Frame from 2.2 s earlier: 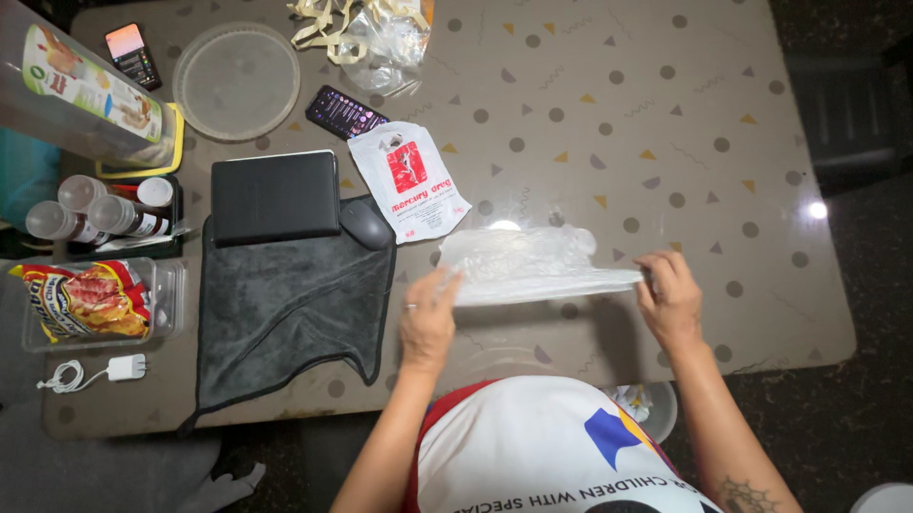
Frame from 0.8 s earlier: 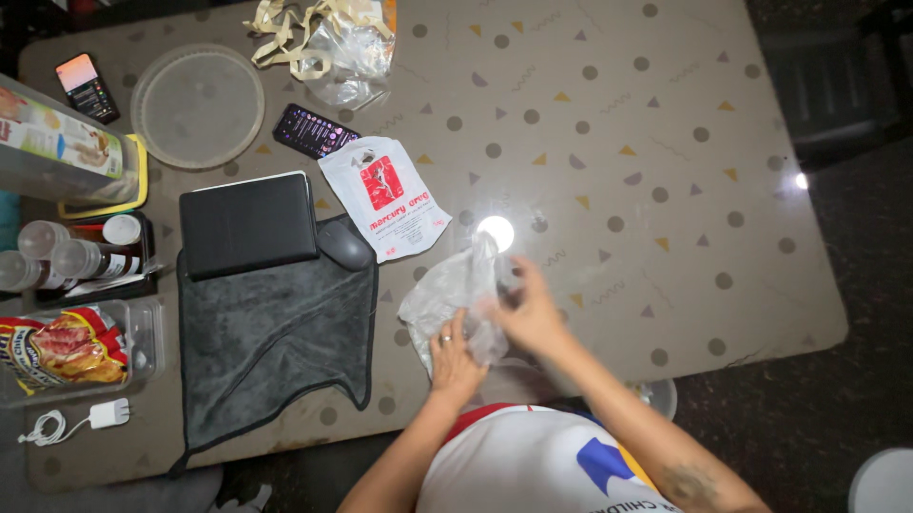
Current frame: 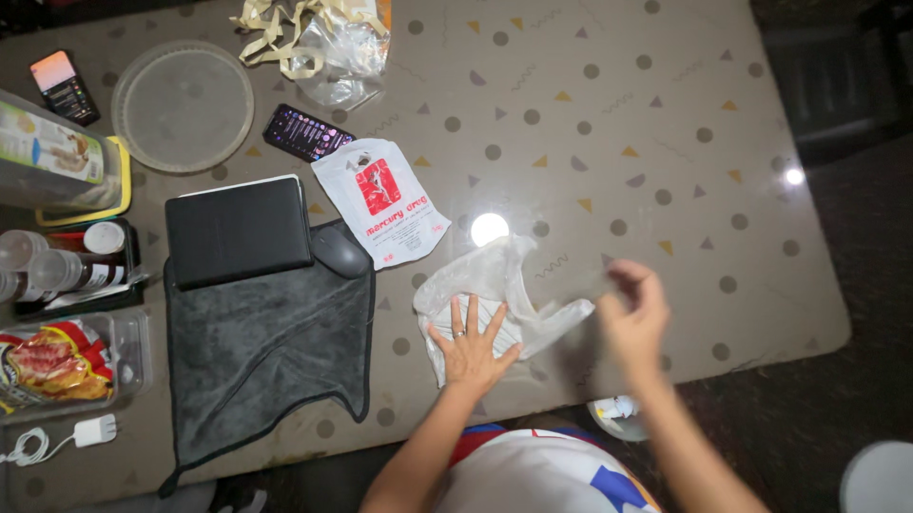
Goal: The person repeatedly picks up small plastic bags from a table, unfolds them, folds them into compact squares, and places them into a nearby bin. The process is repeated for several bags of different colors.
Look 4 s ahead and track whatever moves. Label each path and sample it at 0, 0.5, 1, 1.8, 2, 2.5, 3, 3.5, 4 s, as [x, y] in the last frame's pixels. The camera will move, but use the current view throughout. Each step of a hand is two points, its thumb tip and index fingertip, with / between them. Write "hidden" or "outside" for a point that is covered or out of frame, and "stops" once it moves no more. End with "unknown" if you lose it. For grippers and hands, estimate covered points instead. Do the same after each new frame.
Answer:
translucent white plastic bag: [489, 299] [503, 305] [506, 330] [511, 312] [510, 312] [506, 311] [504, 302] [504, 294] [502, 291]
left hand: [519, 348]/[502, 306] [515, 358]/[485, 316] [468, 343]/[464, 324] [481, 390]/[481, 357] [469, 382]/[476, 355] [452, 362]/[457, 350] [445, 328]/[444, 313] [453, 329]/[451, 320] [455, 293]/[445, 281]
right hand: [588, 311]/[596, 280] [495, 307]/[501, 272] [506, 322]/[514, 286] [525, 319]/[528, 296] [542, 357]/[535, 324] [560, 336]/[555, 325] [555, 316]/[551, 303] [545, 305]/[547, 298] [540, 275]/[548, 267]

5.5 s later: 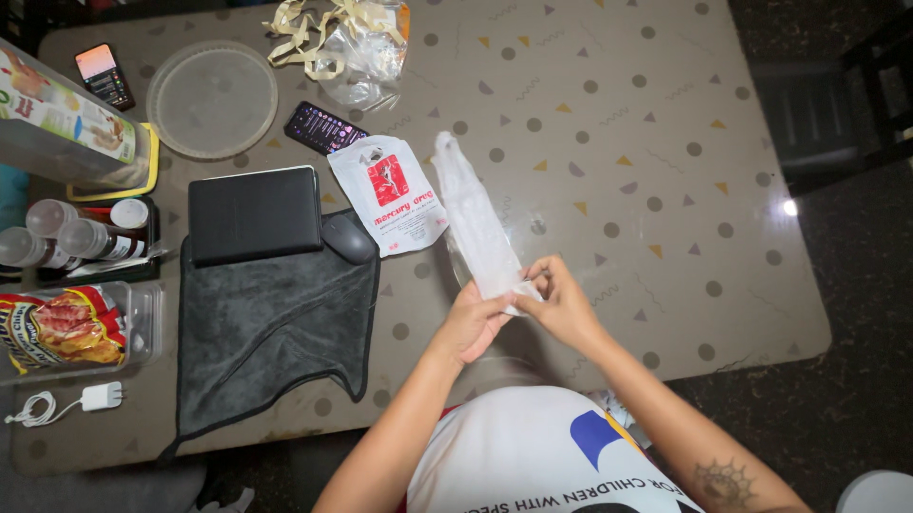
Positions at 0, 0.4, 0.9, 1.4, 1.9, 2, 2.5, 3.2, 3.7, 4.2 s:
translucent white plastic bag: [481, 237] [483, 254] [493, 250] [501, 263] [518, 269] [514, 263] [504, 277] [524, 288] [504, 316] [485, 311]
left hand: [507, 291]/[515, 266] [499, 296]/[511, 273] [504, 287]/[515, 277] [505, 301]/[513, 285] [506, 293]/[523, 288] [500, 289]/[517, 285] [500, 276]/[518, 269] [511, 292]/[526, 292] [497, 312]/[483, 304] [482, 334]/[484, 328]
right hand: [516, 298]/[527, 277] [541, 335]/[517, 304] [522, 298]/[529, 272] [543, 324]/[525, 306] [516, 300]/[522, 279] [516, 318]/[515, 293] [522, 332]/[509, 318] [530, 292]/[540, 236] [517, 325]/[518, 300] [506, 315]/[503, 315]

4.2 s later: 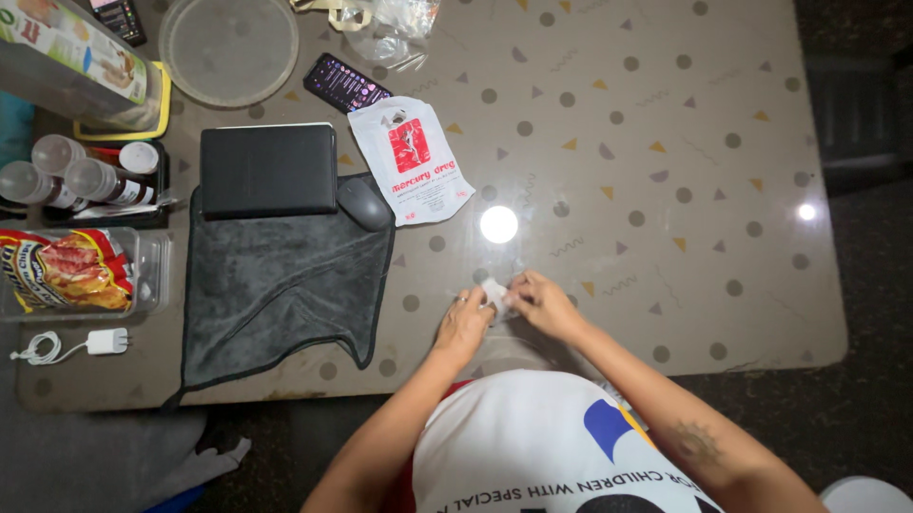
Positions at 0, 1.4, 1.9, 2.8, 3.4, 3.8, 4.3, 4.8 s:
translucent white plastic bag: [495, 296] [505, 302] [502, 306] [519, 290] [508, 295] [508, 292] [512, 296] [600, 322]
left hand: [489, 319]/[492, 313] [503, 311]/[496, 303] [499, 310]/[495, 304] [506, 295]/[505, 277] [510, 297]/[509, 276] [510, 293]/[514, 275] [513, 291]/[520, 276] [594, 309]/[598, 318]
right hand: [516, 302]/[513, 301] [511, 293]/[512, 292] [513, 318]/[502, 305] [538, 296]/[536, 267] [519, 316]/[519, 286] [518, 305]/[523, 289] [521, 309]/[519, 301] [608, 329]/[603, 327]

